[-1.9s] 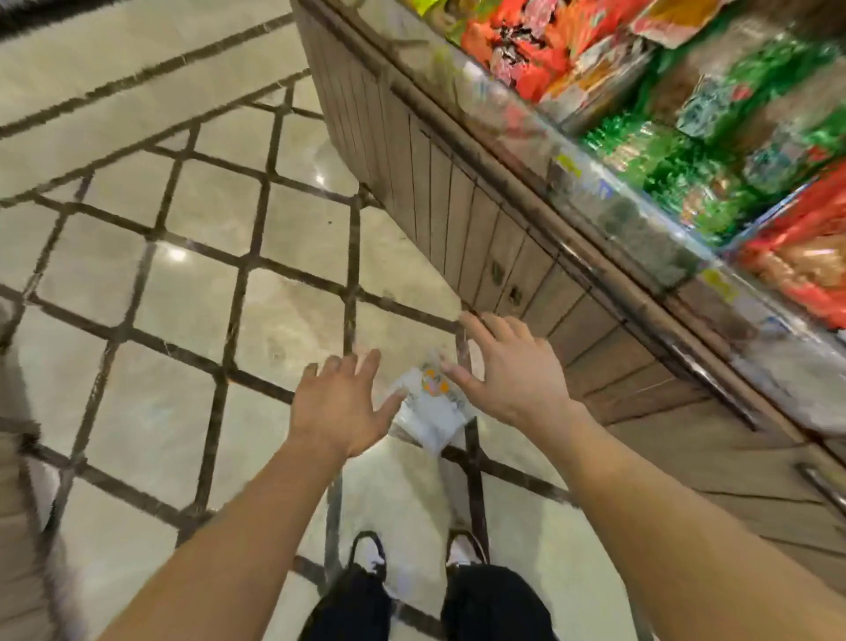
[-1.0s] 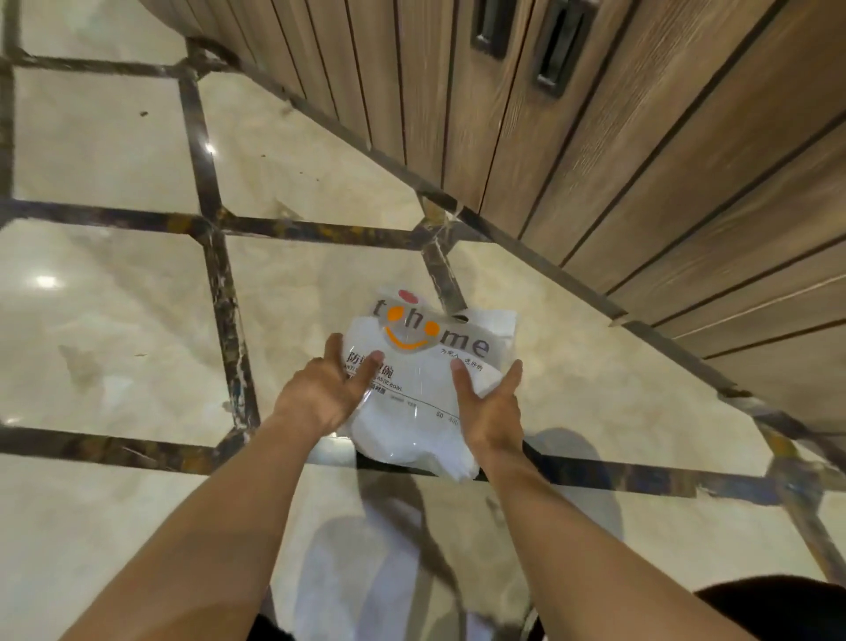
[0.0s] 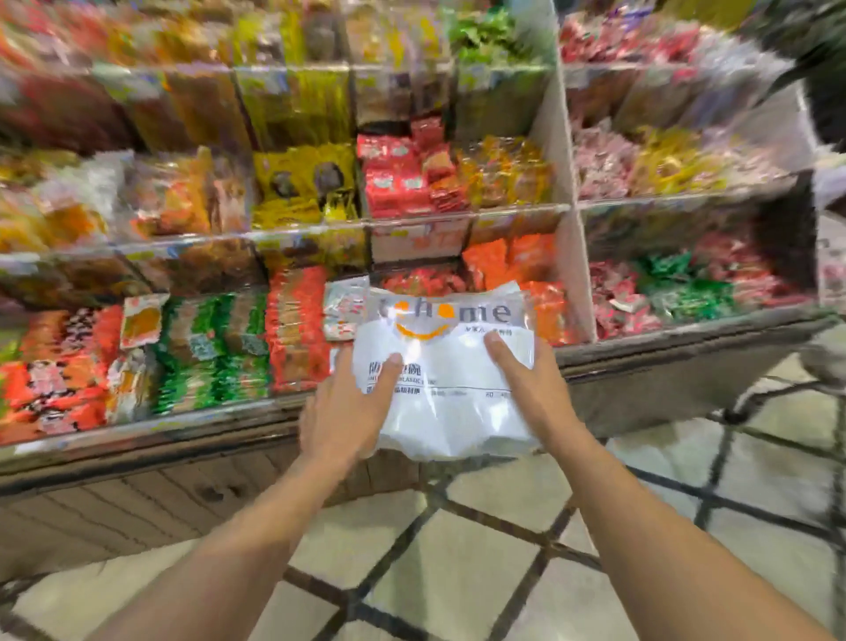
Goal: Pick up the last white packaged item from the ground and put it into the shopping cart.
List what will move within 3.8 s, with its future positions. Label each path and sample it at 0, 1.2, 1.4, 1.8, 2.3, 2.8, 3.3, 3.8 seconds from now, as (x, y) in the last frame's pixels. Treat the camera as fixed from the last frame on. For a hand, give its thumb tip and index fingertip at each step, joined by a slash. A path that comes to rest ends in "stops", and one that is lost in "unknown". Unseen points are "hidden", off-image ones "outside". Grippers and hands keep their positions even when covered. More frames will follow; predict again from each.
white plastic package with tohome logo: (446, 373) outside outside outside outside outside outside outside
left hand: (396, 358)/(366, 350) outside outside outside outside outside outside outside
right hand: (488, 336)/(503, 335) outside outside outside outside outside outside outside

